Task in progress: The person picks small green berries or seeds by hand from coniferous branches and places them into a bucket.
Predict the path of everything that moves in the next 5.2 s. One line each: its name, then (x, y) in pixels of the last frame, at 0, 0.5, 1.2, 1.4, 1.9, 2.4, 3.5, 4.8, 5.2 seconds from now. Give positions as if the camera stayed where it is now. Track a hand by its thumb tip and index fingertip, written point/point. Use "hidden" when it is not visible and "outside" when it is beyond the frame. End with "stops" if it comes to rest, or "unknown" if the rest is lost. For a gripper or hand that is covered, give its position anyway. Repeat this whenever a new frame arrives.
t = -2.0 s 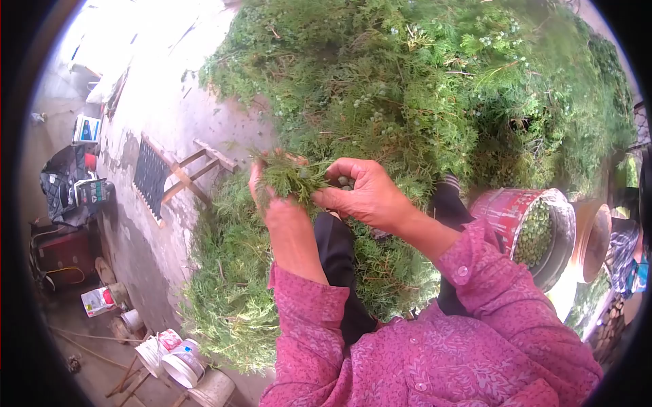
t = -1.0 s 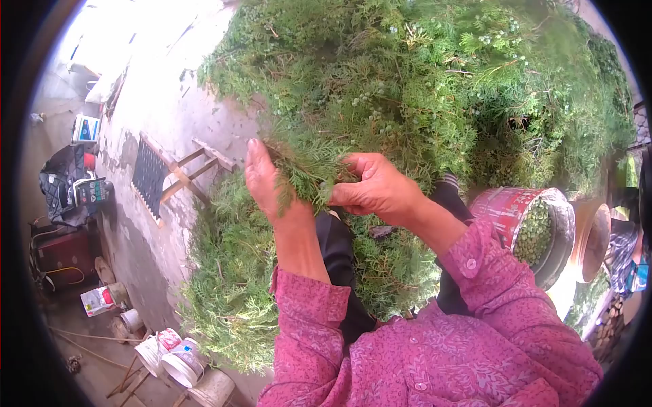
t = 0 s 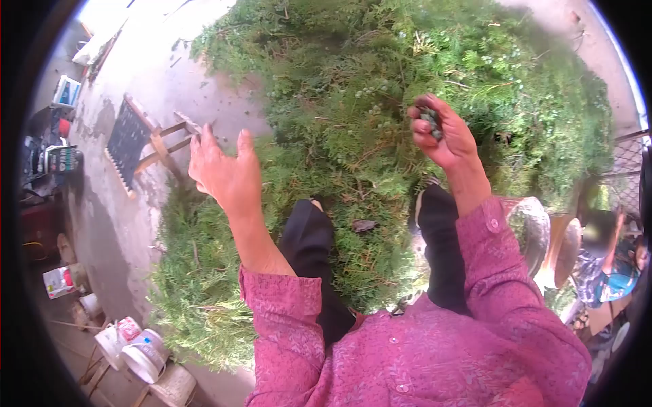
conifer sprig with berries: hidden hidden (358, 147) (362, 142) (387, 132) (403, 155) (371, 131) (368, 150) (366, 148)
left hand: (242, 137)/(206, 127) (259, 135)/(230, 128) (275, 118)/(248, 111) (284, 117)/(259, 109) (345, 114)/(328, 104) (394, 123)/(394, 119) (338, 99)/(340, 106) (357, 113)/(354, 120) (346, 110)/(343, 116)
right hand: (431, 99)/(422, 103) (520, 219)/(532, 203) (386, 156)/(385, 153) (389, 145)/(384, 141) (415, 150)/(405, 151) (427, 146)/(406, 135) (415, 104)/(413, 104) (439, 143)/(414, 126) (432, 99)/(422, 98)

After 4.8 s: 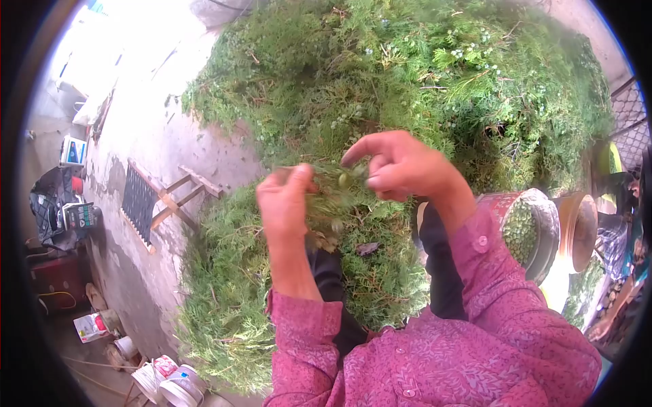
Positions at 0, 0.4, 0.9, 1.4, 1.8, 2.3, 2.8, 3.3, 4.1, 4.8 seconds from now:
conifer sprig with berries: (330, 191) (329, 189) (327, 189) (335, 182) (326, 186) (340, 181) (334, 186) (333, 190) (304, 198) (308, 196)
left hand: (303, 166)/(303, 172) (293, 166)/(292, 172) (295, 167)/(294, 172) (307, 163)/(309, 171) (289, 163)/(292, 170) (308, 163)/(309, 172) (294, 164)/(296, 168) (302, 163)/(301, 166) (266, 164)/(271, 167) (272, 162)/(278, 165)
right hand: (372, 184)/(353, 168) (369, 135)/(363, 134) (356, 152)/(351, 154) (367, 133)/(359, 134) (405, 110)/(408, 117) (351, 150)/(349, 137) (363, 143)/(360, 136) (342, 170)/(339, 163) (318, 191)/(317, 184) (323, 159)/(317, 167)

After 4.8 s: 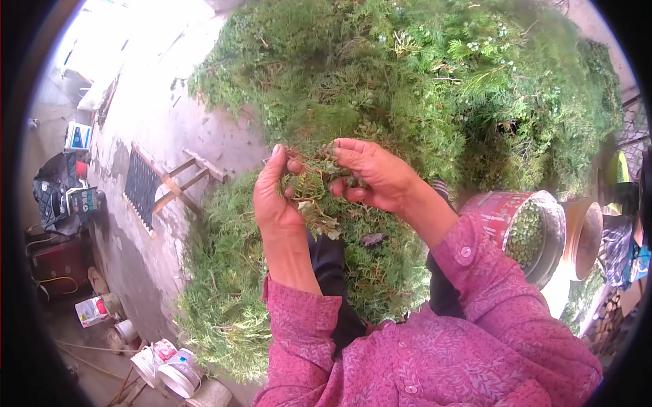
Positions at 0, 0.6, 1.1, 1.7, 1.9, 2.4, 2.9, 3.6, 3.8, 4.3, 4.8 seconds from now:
conifer sprig with berries: (314, 185) (294, 188) (309, 180) (296, 179) (294, 180) (291, 186) (285, 188) (227, 194) hidden hidden hidden
handful of green berries: (354, 183) (360, 176) (355, 183) (333, 189) (326, 192) (356, 181) (323, 199) (402, 146) (464, 158) hidden hidden
left hand: (277, 149)/(283, 152) (263, 150)/(269, 155) (270, 148)/(273, 153) (254, 154)/(258, 156) (259, 153)/(260, 157) (244, 161)/(250, 163) (242, 165)/(254, 163) (193, 202)/(200, 199) (195, 248)/(176, 249) (248, 190)/(227, 180) (361, 202)/(343, 184)
right hand: (332, 148)/(325, 156) (347, 155)/(344, 157) (329, 163)/(331, 157) (326, 181)/(322, 173) (313, 200)/(308, 177) (352, 152)/(339, 163) (301, 204)/(294, 192) (396, 127)/(390, 122) (462, 138)/(458, 128) (528, 222)/(535, 216) (344, 212)/(342, 205)

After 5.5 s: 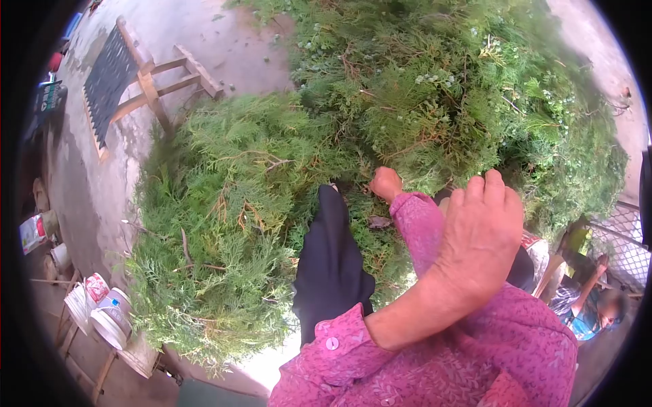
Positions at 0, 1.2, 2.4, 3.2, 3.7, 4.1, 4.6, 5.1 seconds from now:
large conifer branch with berries: hidden (538, 154) (509, 171) (498, 188) (420, 171) (452, 197) (487, 219) (483, 231)
handful of green berries: hidden hidden hidden hidden (539, 226) (560, 183) (563, 180) (565, 177)
left hand: (506, 217)/(505, 197) (529, 194)/(534, 145) (472, 77)/(454, 64) (444, 64)/(434, 64) (301, 70)/(314, 63) (388, 56)/(376, 81) (466, 100)/(465, 142) (413, 77)/(466, 194)
right hand: (371, 184)/(376, 174) (545, 162)/(542, 171) (540, 188)/(520, 189) (525, 216)/(516, 210) (540, 227)/(535, 223) (568, 177)/(564, 161) (543, 198)/(524, 166) (567, 176)/(558, 151)

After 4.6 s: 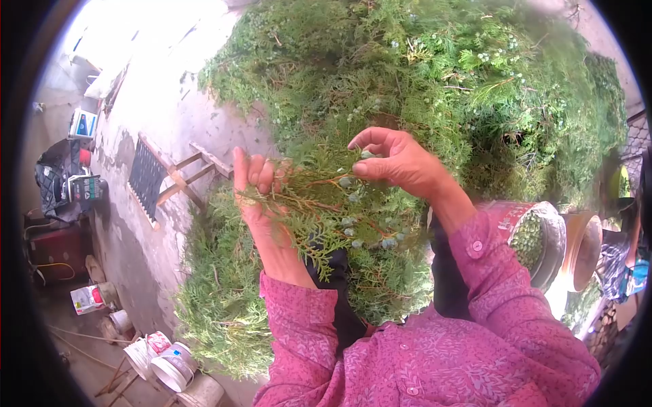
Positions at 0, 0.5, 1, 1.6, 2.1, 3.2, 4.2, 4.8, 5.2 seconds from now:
large conifer branch with berries: (321, 201) (316, 210) (326, 213) (319, 209) (317, 208) (314, 215) outside outside outside
handful of green berries: (402, 137) (411, 133) hidden hidden (353, 198) hidden hidden hidden hidden
left hand: (243, 155)/(250, 171) (209, 167)/(232, 192) (237, 169)/(262, 165) (228, 156)/(248, 189) (228, 154)/(244, 188) (215, 184)/(229, 201) outside outside outside
right hand: (357, 167)/(354, 151) (404, 132)/(388, 118) (353, 191)/(349, 191) (360, 195)/(351, 178) (343, 177)/(342, 187) (351, 197)/(350, 197) (397, 376)/(404, 354) (550, 266)/(551, 258) outside/(422, 401)

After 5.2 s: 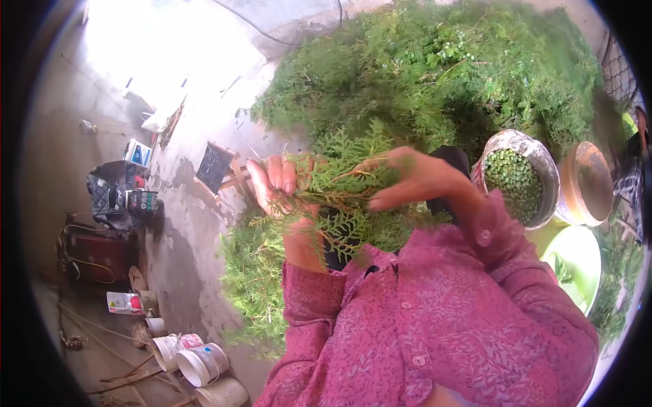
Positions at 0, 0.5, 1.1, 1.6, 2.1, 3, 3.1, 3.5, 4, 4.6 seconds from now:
large conifer branch with berries: (341, 191) (333, 186) (331, 188) (338, 198) (345, 197) (326, 204) (328, 205) (316, 205) (320, 210) (347, 199)
left hand: (246, 163)/(276, 188) (240, 199)/(277, 152) (329, 189)/(333, 173) (341, 201)/(327, 174) (329, 193)/(314, 176) (291, 196)/(293, 179) (293, 198)/(292, 181) (279, 202)/(279, 191) (288, 200)/(288, 190) (312, 190)/(313, 176)
right hand: (377, 199)/(365, 171) (358, 198)/(356, 185) (361, 192)/(354, 174) (325, 189)/(320, 176) (362, 138)/(370, 132) (353, 177)/(346, 179) (346, 188)/(340, 192) (377, 155)/(370, 154) (347, 194)/(332, 180) (376, 192)/(372, 187)

